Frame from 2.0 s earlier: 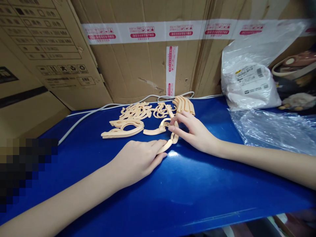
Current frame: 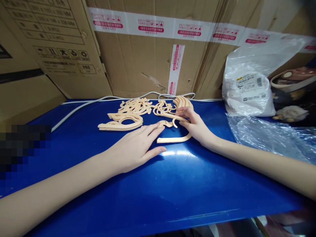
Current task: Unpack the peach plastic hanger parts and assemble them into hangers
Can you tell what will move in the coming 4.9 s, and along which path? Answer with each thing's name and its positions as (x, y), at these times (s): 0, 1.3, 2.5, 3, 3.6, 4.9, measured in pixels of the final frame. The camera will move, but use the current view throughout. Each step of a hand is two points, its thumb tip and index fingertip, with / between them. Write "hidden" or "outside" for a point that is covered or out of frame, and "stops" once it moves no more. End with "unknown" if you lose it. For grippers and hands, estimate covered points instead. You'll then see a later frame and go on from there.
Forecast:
peach folding hanger body: (182, 132) (179, 132) (171, 127) (182, 127) (180, 122) (178, 126)
small peach plastic hook: (165, 124) (156, 127) (152, 117) (150, 127) (154, 132) (155, 136)
left hand: (166, 149)/(165, 127) (153, 138)/(157, 133) (149, 124)/(149, 117) (151, 129)/(150, 127) (153, 134)/(149, 142) (159, 140)/(148, 138)
right hand: (180, 122)/(177, 111) (179, 123)/(173, 119) (164, 139)/(169, 138) (165, 146)/(169, 141) (166, 141)/(163, 136) (166, 141)/(165, 138)

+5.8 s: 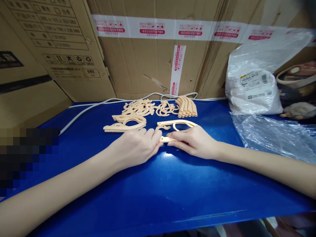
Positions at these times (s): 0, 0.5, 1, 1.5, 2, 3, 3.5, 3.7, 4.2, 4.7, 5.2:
peach folding hanger body: (181, 130) (179, 129) (178, 128) (179, 128) (171, 124) (176, 134) (176, 133) (177, 133) (178, 131) (176, 130) (172, 130)
small peach plastic hook: hidden hidden hidden hidden hidden hidden (165, 133) (171, 133) (173, 134) (166, 138) hidden
left hand: (161, 142)/(151, 142) (160, 142)/(153, 143) (158, 143)/(150, 146) (160, 144)/(152, 146) (156, 134)/(152, 135) (154, 152)/(152, 155) (154, 142)/(161, 145) (153, 139)/(160, 142) (161, 147)/(158, 146) (160, 142)/(163, 140) (155, 140)/(169, 135)
right hand: (170, 144)/(166, 141) (170, 144)/(167, 142) (170, 144)/(164, 140) (170, 144)/(164, 140) (173, 131)/(170, 130) (176, 121)/(174, 128) (179, 117)/(172, 122) (180, 116)/(173, 120) (181, 117)/(174, 119) (180, 119)/(174, 121) (178, 124)/(171, 128)

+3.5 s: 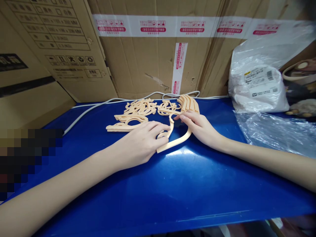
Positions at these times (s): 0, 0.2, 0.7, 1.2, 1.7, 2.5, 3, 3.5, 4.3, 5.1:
peach folding hanger body: (179, 132) (179, 132) (180, 130) (179, 129) (174, 129) (173, 137) (181, 152) (182, 154) (175, 148) (159, 141)
small peach plastic hook: (168, 132) (174, 132) (175, 133) (169, 137) hidden hidden hidden hidden (164, 138) (162, 131)
small peach plastic hook: (165, 127) (165, 127) (165, 127) (165, 127) hidden hidden (157, 131) (164, 130) (196, 130) (179, 122)
left hand: (156, 141)/(163, 144) (155, 138)/(163, 142) (164, 146)/(160, 145) (162, 141)/(165, 139) (157, 140)/(171, 134) (161, 149)/(170, 145) (171, 168)/(177, 165) (169, 168)/(178, 167) (167, 141)/(162, 135) (157, 133)/(154, 134)
right hand: (181, 116)/(174, 121) (183, 115)/(176, 119) (183, 116)/(177, 118) (183, 118)/(176, 119) (181, 122)/(173, 127) (178, 129)/(176, 132) (174, 127)/(168, 124) (177, 122)/(178, 124) (180, 117)/(179, 109) (179, 125)/(169, 115)

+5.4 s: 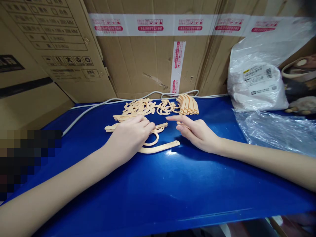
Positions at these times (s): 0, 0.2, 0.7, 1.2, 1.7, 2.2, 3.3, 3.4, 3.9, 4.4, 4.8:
peach folding hanger body: (154, 140) (154, 140) (161, 141) (161, 131) (163, 131) (162, 132) (163, 132) (163, 132) (164, 135) (165, 137) (162, 143)
small peach plastic hook: (179, 123) (177, 121) (175, 123) (176, 125) (175, 128) hidden hidden hidden (174, 135) (180, 138) (183, 148)
left hand: (150, 131)/(149, 131) (149, 132)/(150, 131) (166, 147)/(164, 146) (163, 135)/(162, 137) (163, 137)/(165, 139) (162, 138)/(164, 138) (163, 140)/(167, 136) (163, 140)/(167, 136) (163, 141)/(168, 136) (163, 144)/(168, 139) (166, 148)/(167, 148)
right hand: (177, 127)/(168, 121) (175, 124)/(175, 122) (178, 123)/(176, 130) (176, 126)/(182, 137) (172, 132)/(172, 135) (170, 133)/(170, 135) (172, 134)/(170, 136) (173, 136)/(170, 136) (173, 138)/(172, 137) (174, 141)/(174, 140) (174, 155)/(183, 149)

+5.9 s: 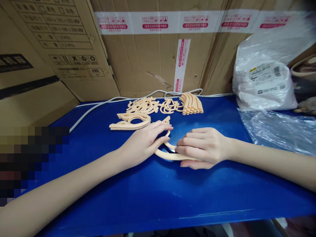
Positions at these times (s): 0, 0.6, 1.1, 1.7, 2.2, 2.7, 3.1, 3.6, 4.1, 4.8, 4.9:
peach folding hanger body: (165, 146) (164, 143) (165, 143) (167, 144) (167, 145) (181, 151) (183, 146) (181, 150) (173, 150) (133, 118) (133, 118)
small peach plastic hook: hidden hidden hidden hidden hidden (169, 139) (168, 146) (169, 154) (158, 152) hidden hidden
small peach plastic hook: (171, 147) hidden hidden (168, 146) (169, 147) (187, 151) hidden hidden hidden hidden hidden
left hand: (169, 137)/(175, 131) (169, 139)/(174, 130) (169, 142)/(174, 131) (168, 137)/(176, 128) (165, 135)/(175, 129) (165, 143)/(178, 132) (175, 156)/(180, 136) (180, 170)/(177, 137) (166, 164)/(177, 135) (129, 126)/(135, 107) (129, 125)/(134, 107)
right hand: (182, 166)/(180, 154) (182, 155)/(170, 152) (180, 153)/(171, 151) (181, 145)/(171, 145) (179, 135)/(175, 132) (178, 129)/(178, 128) (182, 129)/(175, 130) (190, 105)/(182, 118) (184, 113)/(179, 124) (177, 133)/(170, 127) (177, 133)/(170, 128)

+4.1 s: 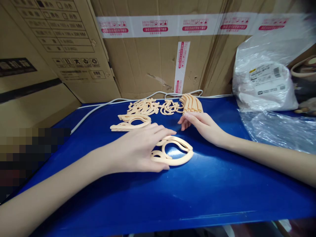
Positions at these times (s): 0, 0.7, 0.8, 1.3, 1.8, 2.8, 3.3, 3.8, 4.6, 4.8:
peach folding hanger body: (173, 151) (133, 120) stops
left hand: (167, 165)/(177, 136) (130, 127)/(135, 109) (130, 126)/(135, 109) (134, 125)/(138, 108) (133, 127)/(139, 109) (119, 129)/(126, 103) (120, 129)/(127, 105) (120, 130)/(128, 106) (122, 116)/(124, 115) (121, 115)/(124, 114)
right hand: (184, 114)/(179, 125) (177, 134)/(170, 129) stops

